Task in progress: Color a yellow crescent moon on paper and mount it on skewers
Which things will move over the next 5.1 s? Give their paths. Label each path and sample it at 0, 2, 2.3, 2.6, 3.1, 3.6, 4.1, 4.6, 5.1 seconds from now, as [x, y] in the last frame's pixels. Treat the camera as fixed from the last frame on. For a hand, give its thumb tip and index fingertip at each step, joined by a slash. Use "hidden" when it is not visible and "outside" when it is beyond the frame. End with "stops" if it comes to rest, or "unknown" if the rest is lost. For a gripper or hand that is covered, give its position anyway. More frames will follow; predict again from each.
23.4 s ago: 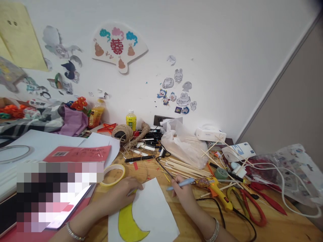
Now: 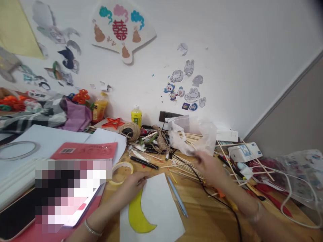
white paper with yellow crescent moon: [151, 210] hidden hidden hidden [165, 205] stops
black pencil: [203, 160] [204, 211] [198, 205] [194, 203] [196, 207] [195, 209] [196, 208] [195, 208] [196, 205]
right hand: [196, 161]/[192, 154] [187, 190]/[190, 194] [183, 189]/[177, 192] [172, 191]/[176, 200] [175, 192]/[178, 203] [174, 194]/[176, 204] [173, 195]/[176, 205] [173, 196]/[176, 203] [174, 194]/[177, 206]

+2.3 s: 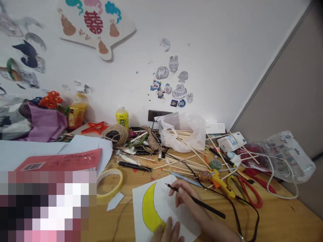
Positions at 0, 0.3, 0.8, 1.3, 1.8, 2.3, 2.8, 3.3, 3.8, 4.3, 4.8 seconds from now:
right hand: [180, 187]/[173, 192] [168, 192]/[173, 200] [171, 192]/[176, 204] [170, 195]/[174, 204] [170, 196]/[174, 205] [170, 196]/[174, 204] [170, 195]/[175, 206] [173, 190]/[177, 203] [173, 191]/[176, 203] [172, 191]/[175, 202] [173, 190]/[177, 205]

